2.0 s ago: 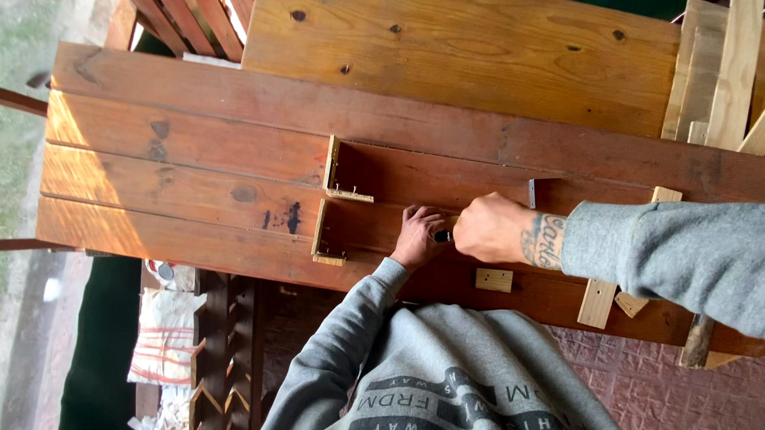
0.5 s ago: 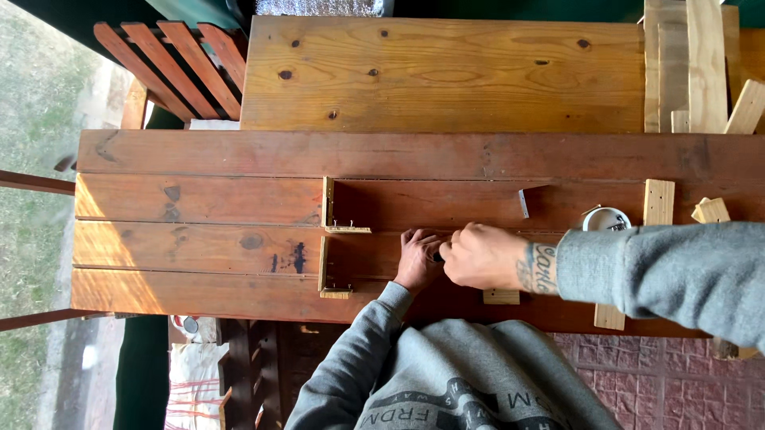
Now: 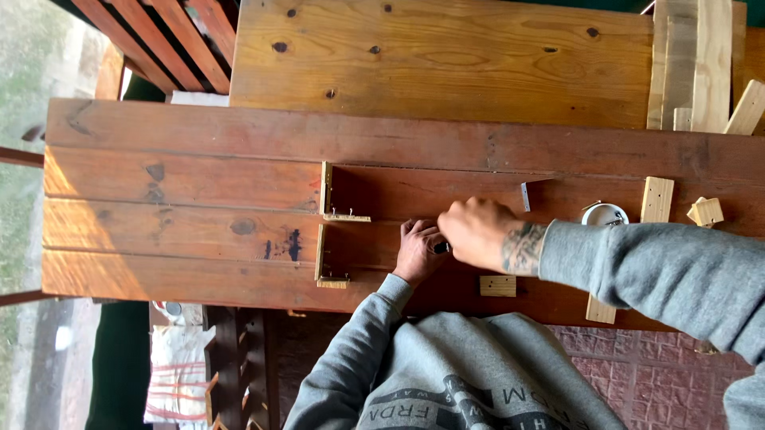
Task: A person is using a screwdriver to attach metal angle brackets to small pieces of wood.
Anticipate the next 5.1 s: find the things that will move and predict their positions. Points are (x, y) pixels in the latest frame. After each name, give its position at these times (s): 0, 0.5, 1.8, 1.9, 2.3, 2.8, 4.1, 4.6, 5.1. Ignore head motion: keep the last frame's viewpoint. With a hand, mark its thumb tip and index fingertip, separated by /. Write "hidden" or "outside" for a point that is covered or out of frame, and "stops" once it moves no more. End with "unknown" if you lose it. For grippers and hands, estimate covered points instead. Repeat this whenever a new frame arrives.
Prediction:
screwdriver with black and green handle: (441, 247) (440, 250) (445, 251) (443, 251) (445, 251) (448, 252) (576, 278) stops
long wood piece with metal angle bracket: hidden hidden hidden hidden (452, 255) (471, 254) (497, 286) (457, 290) (471, 262)
left hand: (450, 252)/(444, 247) (453, 251)/(443, 247) (449, 257)/(444, 245) (449, 258)/(443, 246) (455, 257)/(447, 245) (455, 256)/(445, 246) (478, 264)/(478, 249) (474, 251)/(478, 260) (475, 273)/(481, 264)
right hand: (464, 236)/(460, 233) (457, 248)/(465, 254) (468, 246)/(476, 252) (467, 241)/(475, 252) (472, 232)/(479, 242) (476, 233)/(485, 239) (502, 262)/(498, 241) (493, 283)/(482, 273) (496, 279)/(494, 266)

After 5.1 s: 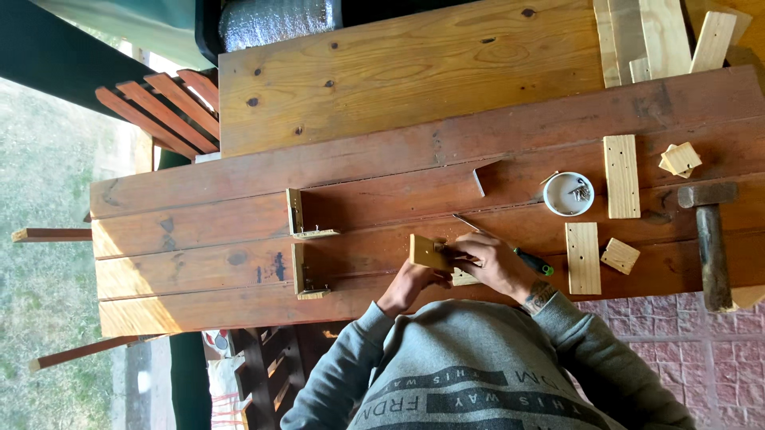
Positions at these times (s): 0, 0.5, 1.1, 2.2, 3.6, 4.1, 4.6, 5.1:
long wood piece with metal angle bracket: (429, 253) (429, 274) (420, 266) (430, 261) stops
short wood piece with drilled holes: (465, 277) (464, 272) (446, 255) stops
left hand: (436, 262)/(447, 254) (446, 288)/(441, 263) (423, 280)/(425, 251) (430, 274)/(427, 246) (440, 274)/(426, 250) (430, 268)/(429, 246) (434, 269)/(434, 247) (437, 272)/(428, 248)
right hand: (451, 264)/(445, 252) (456, 275)/(449, 237) (455, 265)/(448, 240) (459, 250)/(452, 241) (457, 252)/(454, 243) (475, 251)/(470, 244) (573, 203)/(577, 199) (567, 199)/(573, 198)

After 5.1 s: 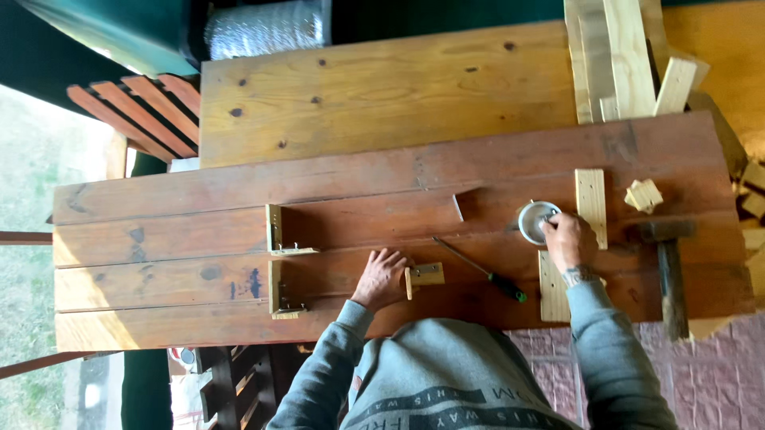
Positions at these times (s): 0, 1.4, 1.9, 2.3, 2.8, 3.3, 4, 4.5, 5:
right hand: (541, 225)/(547, 224) (433, 268)/(430, 261) (436, 271)/(428, 264) (434, 268)/(431, 264) (434, 269)/(435, 267) (436, 274)/(433, 263) (435, 271)/(437, 270) (437, 270)/(439, 270) (435, 275)/(432, 264)

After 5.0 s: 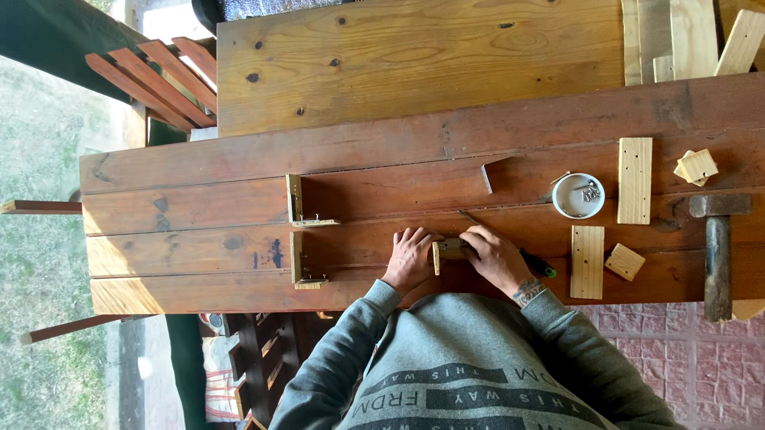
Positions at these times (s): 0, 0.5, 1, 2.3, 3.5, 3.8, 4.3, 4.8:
right hand: (462, 249)/(458, 238) (470, 246)/(466, 248) (469, 242)/(467, 244) (467, 247)/(466, 243) (562, 204)/(566, 198) (458, 246)/(457, 239) (439, 252)/(447, 242) (441, 253)/(446, 242)

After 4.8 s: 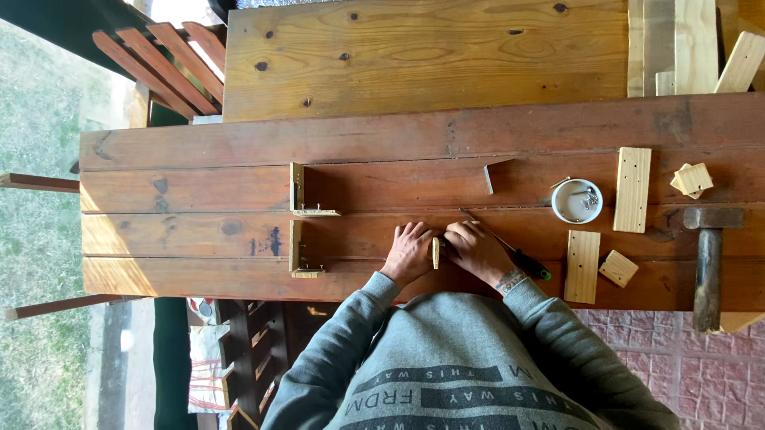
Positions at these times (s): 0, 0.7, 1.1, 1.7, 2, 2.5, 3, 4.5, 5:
right hand: (441, 249)/(446, 238) (445, 252)/(445, 236) (445, 252)/(443, 238) (441, 252)/(446, 238) (443, 246)/(444, 240) (443, 249)/(444, 242) (448, 247)/(443, 242) (456, 241)/(453, 239) (521, 274)/(527, 256)

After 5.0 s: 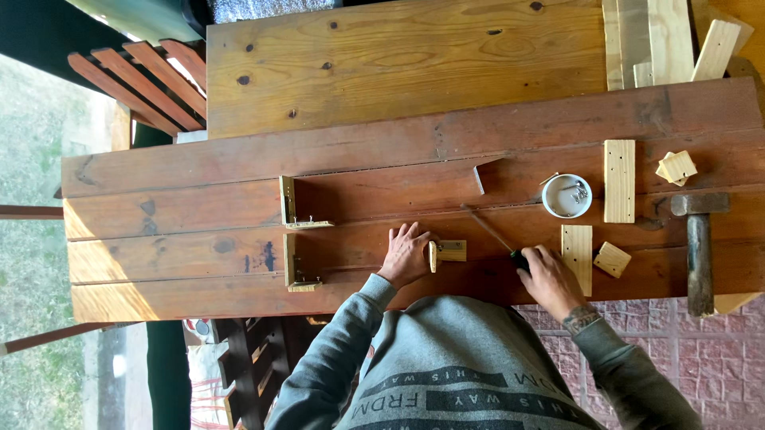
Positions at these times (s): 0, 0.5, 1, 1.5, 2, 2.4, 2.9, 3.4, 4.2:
screwdriver with black and green handle: (512, 251) (518, 259) (496, 253) (482, 250) (440, 250) hidden hidden hidden hidden
right hand: (518, 272)/(521, 254) (535, 266)/(538, 257) (523, 251)/(528, 259) (510, 254)/(513, 254) (457, 253)/(458, 237) (453, 257)/(462, 251) (439, 241)/(451, 243) (444, 251)/(454, 258) (436, 260)/(436, 252)

